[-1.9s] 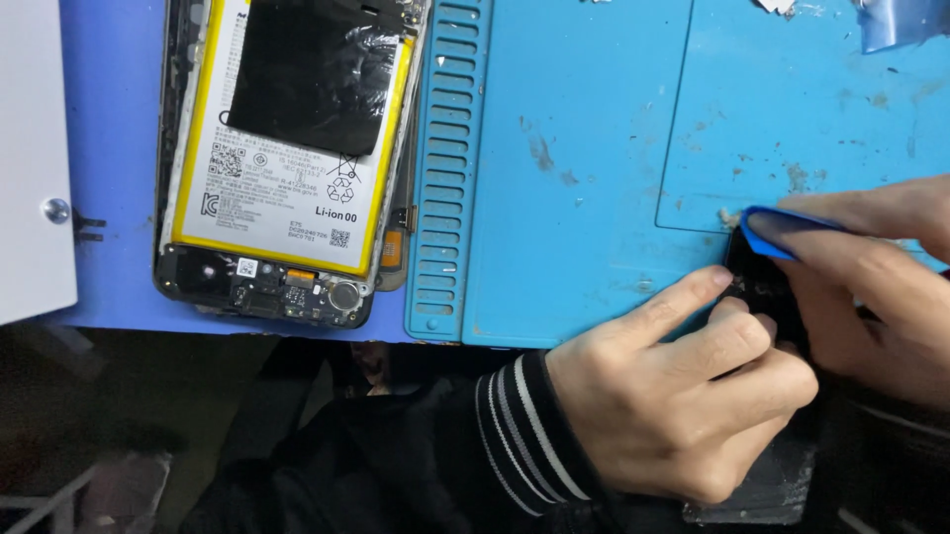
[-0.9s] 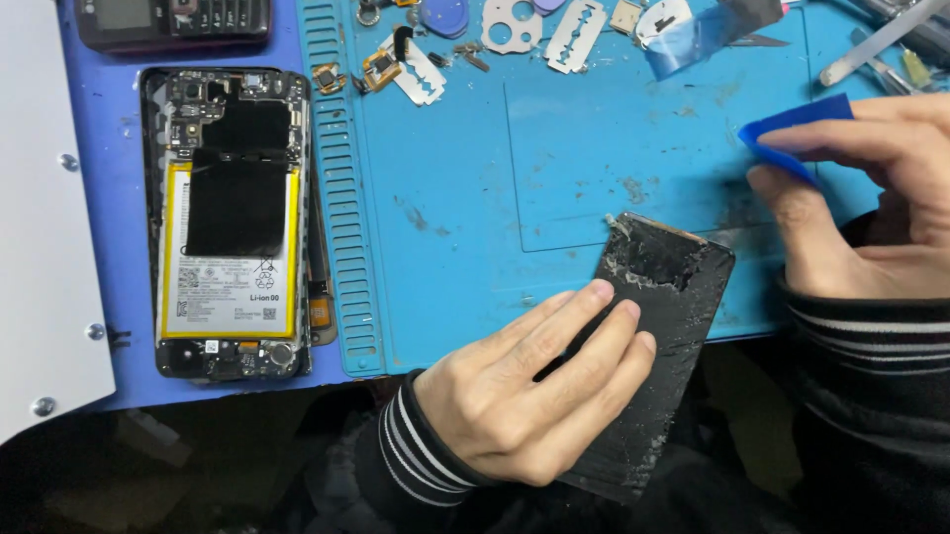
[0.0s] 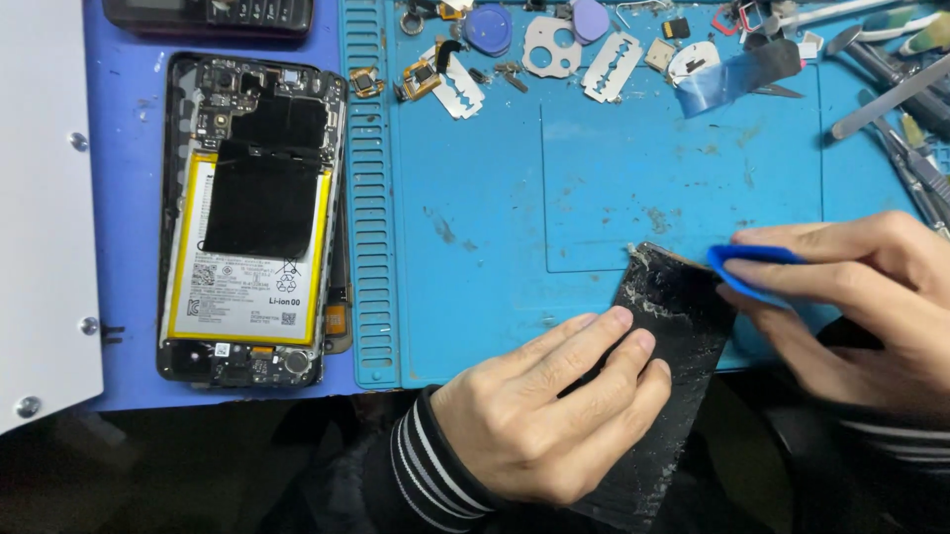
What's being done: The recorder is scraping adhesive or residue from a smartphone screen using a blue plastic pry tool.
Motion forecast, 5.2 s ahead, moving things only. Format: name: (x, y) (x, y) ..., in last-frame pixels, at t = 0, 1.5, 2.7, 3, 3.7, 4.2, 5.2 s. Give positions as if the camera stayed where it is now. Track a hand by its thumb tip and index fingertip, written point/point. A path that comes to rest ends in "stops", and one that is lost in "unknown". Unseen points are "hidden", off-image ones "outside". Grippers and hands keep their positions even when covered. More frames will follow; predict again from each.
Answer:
black smartphone screen: (662, 383) (619, 366) (613, 367) (611, 363) (621, 361) (615, 358) (614, 353)
blue plastic pry tool: (751, 270) (676, 278) (675, 278) (682, 282) (734, 269) (674, 274) (664, 261)
left hand: (644, 379)/(659, 363) (602, 351)/(607, 355) (604, 351)/(605, 362) (605, 365)/(609, 356) (612, 370)/(620, 356) (605, 370)/(618, 338) (610, 358)/(613, 341)
right hand: (744, 300)/(743, 272) (679, 295)/(667, 278) (679, 290)/(668, 278) (680, 302)/(676, 288) (746, 323)/(716, 270) (677, 298)/(666, 278) (661, 270)/(664, 264)

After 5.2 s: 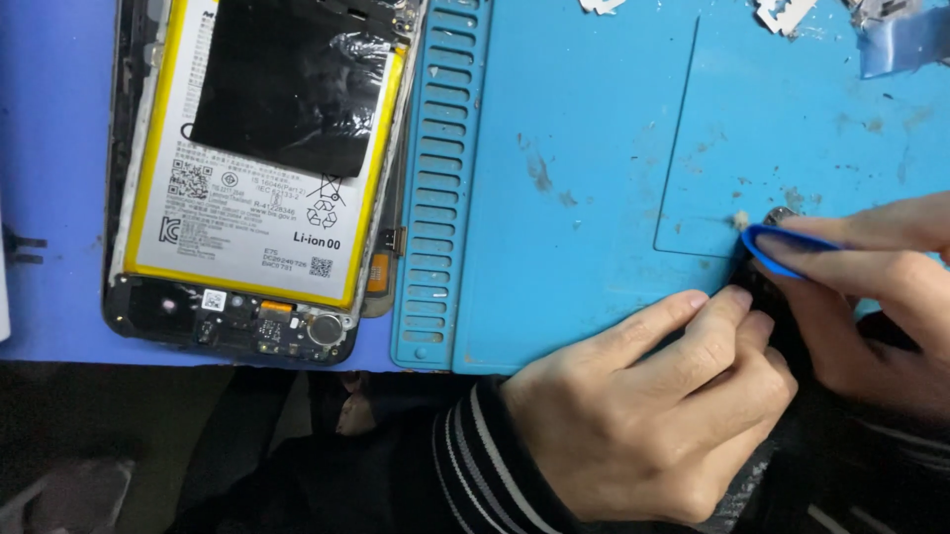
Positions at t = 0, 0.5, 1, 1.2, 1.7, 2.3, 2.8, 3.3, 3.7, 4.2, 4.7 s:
black smartphone screen: (772, 363) (779, 364) (783, 367) (783, 369) (783, 369) (783, 362) (785, 367) stops
blue plastic pry tool: (784, 246) (797, 246) (792, 250) (795, 249) (796, 249) (820, 258) (808, 266) (807, 259) (812, 259) stops
left hand: (767, 370)/(768, 348) (772, 378)/(776, 346) (777, 359)/(775, 348) (770, 357)/(773, 347) (774, 345)/(774, 345) (778, 339)/(773, 343) (778, 346)/(777, 351) (778, 357)/(785, 349) (778, 351)/(787, 354) (785, 345)/(784, 351) (780, 339)/(780, 354)
right hand: (770, 255)/(790, 250) (776, 260)/(803, 246) (777, 266)/(794, 254) (781, 264)/(794, 254) (782, 259)/(795, 252) (794, 289)/(814, 256) (785, 284)/(813, 265) (794, 278)/(808, 262) (795, 280)/(804, 267) (793, 281)/(814, 264) (792, 279)/(819, 266)

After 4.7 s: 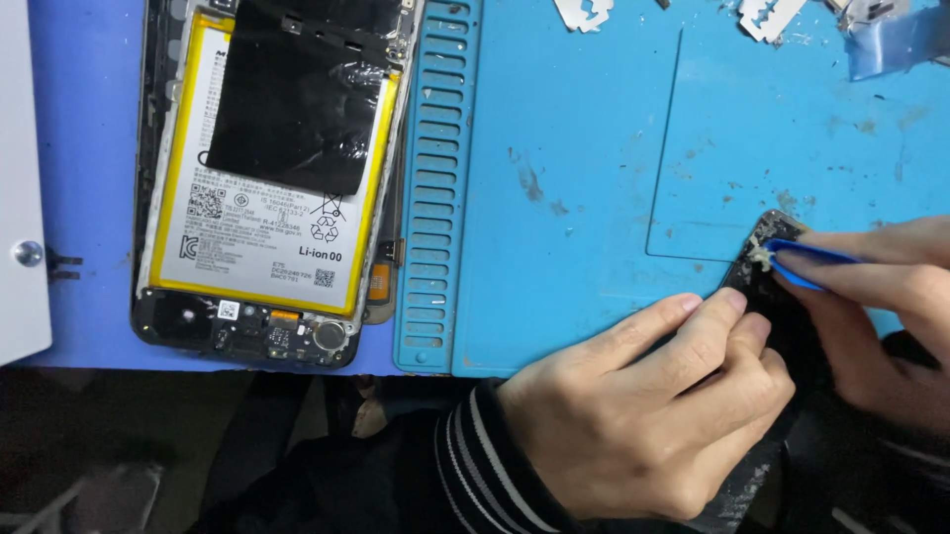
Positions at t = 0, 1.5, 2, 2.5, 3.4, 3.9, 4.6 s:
blue plastic pry tool: (805, 261) hidden hidden (787, 233) (800, 244) stops

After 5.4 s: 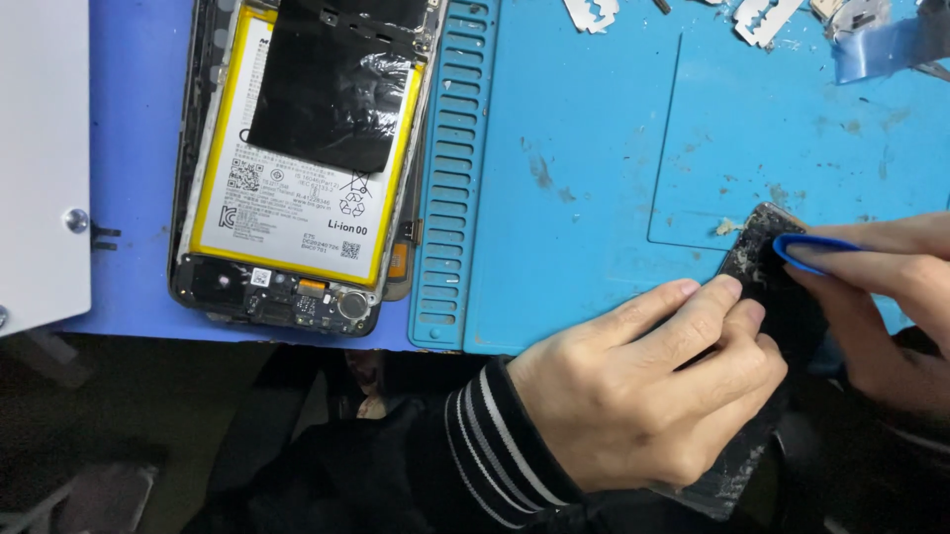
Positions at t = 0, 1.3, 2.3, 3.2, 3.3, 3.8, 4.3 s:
black smartphone screen: (762, 359) (779, 338) (801, 375) (789, 384) (781, 385) (769, 378) (772, 375)
blue plastic pry tool: (813, 251) (823, 254) (885, 249) (852, 259) (839, 266) (814, 274) (824, 283)
left hand: (757, 332)/(754, 341) (760, 359)/(769, 349) (752, 377)/(797, 385) (771, 400)/(808, 358) (765, 388)/(794, 356) (751, 360)/(765, 356) (755, 350)/(766, 354)
right hand: (794, 276)/(805, 256) (802, 298)/(809, 258) (829, 276)/(889, 234) (832, 286)/(843, 261) (822, 297)/(835, 267) (793, 293)/(817, 272) (803, 299)/(836, 284)

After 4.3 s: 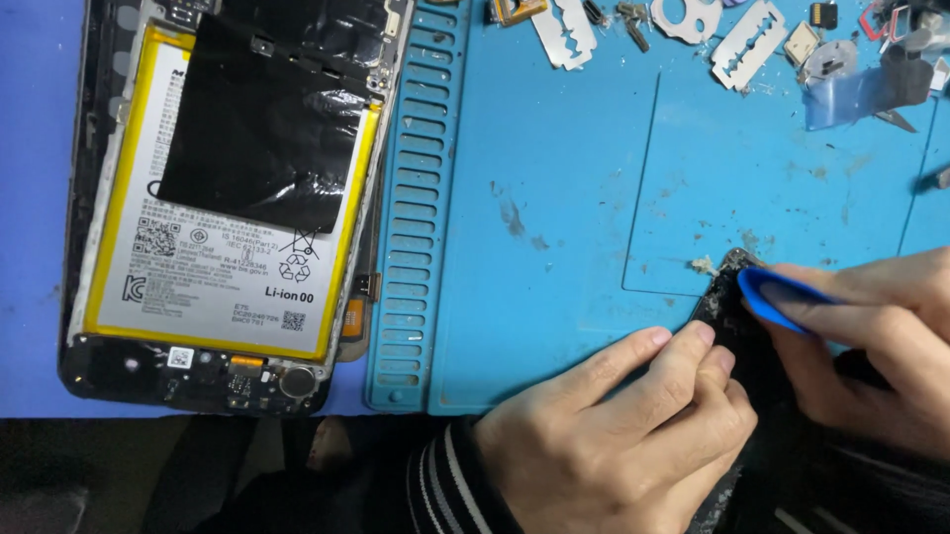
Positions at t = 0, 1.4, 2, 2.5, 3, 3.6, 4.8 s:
blue plastic pry tool: (779, 294) (773, 273) (785, 281) (779, 272) (776, 266) (768, 271) (759, 263)
right hand: (760, 309)/(791, 296) (757, 288)/(778, 275) (760, 300)/(794, 285) (757, 281)/(782, 286) (749, 277)/(775, 274) (753, 293)/(771, 277) (741, 278)/(760, 264)

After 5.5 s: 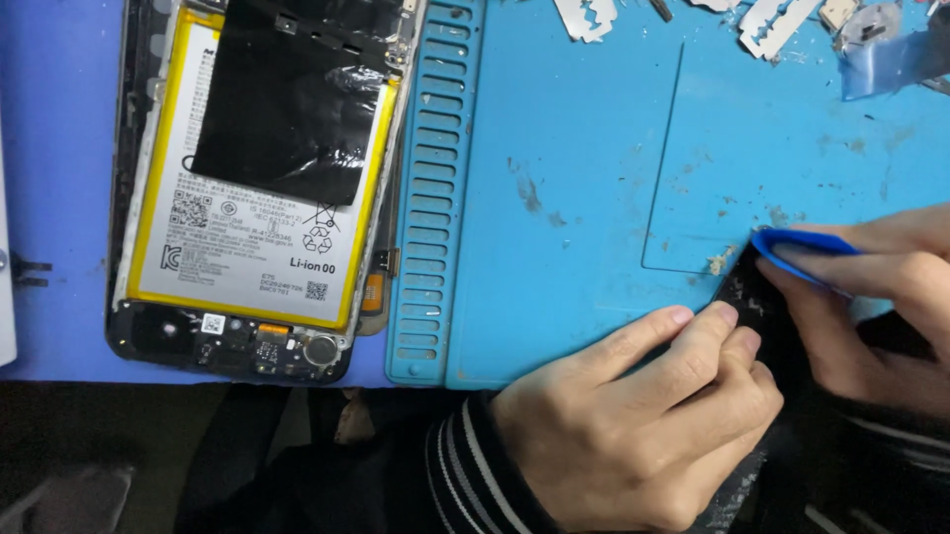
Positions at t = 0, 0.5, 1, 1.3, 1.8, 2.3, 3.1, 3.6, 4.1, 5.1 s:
blue plastic pry tool: (799, 252) (794, 246) (792, 235) (803, 235) (804, 244) (808, 251) (805, 246) (805, 243) (823, 251) (796, 229)
right hand: (768, 265)/(804, 256) (764, 263)/(803, 240) (763, 255)/(797, 244) (772, 257)/(811, 234) (777, 270)/(807, 243) (777, 267)/(816, 248) (773, 257)/(812, 249) (772, 256)/(814, 244) (794, 271)/(820, 256) (780, 268)/(798, 238)

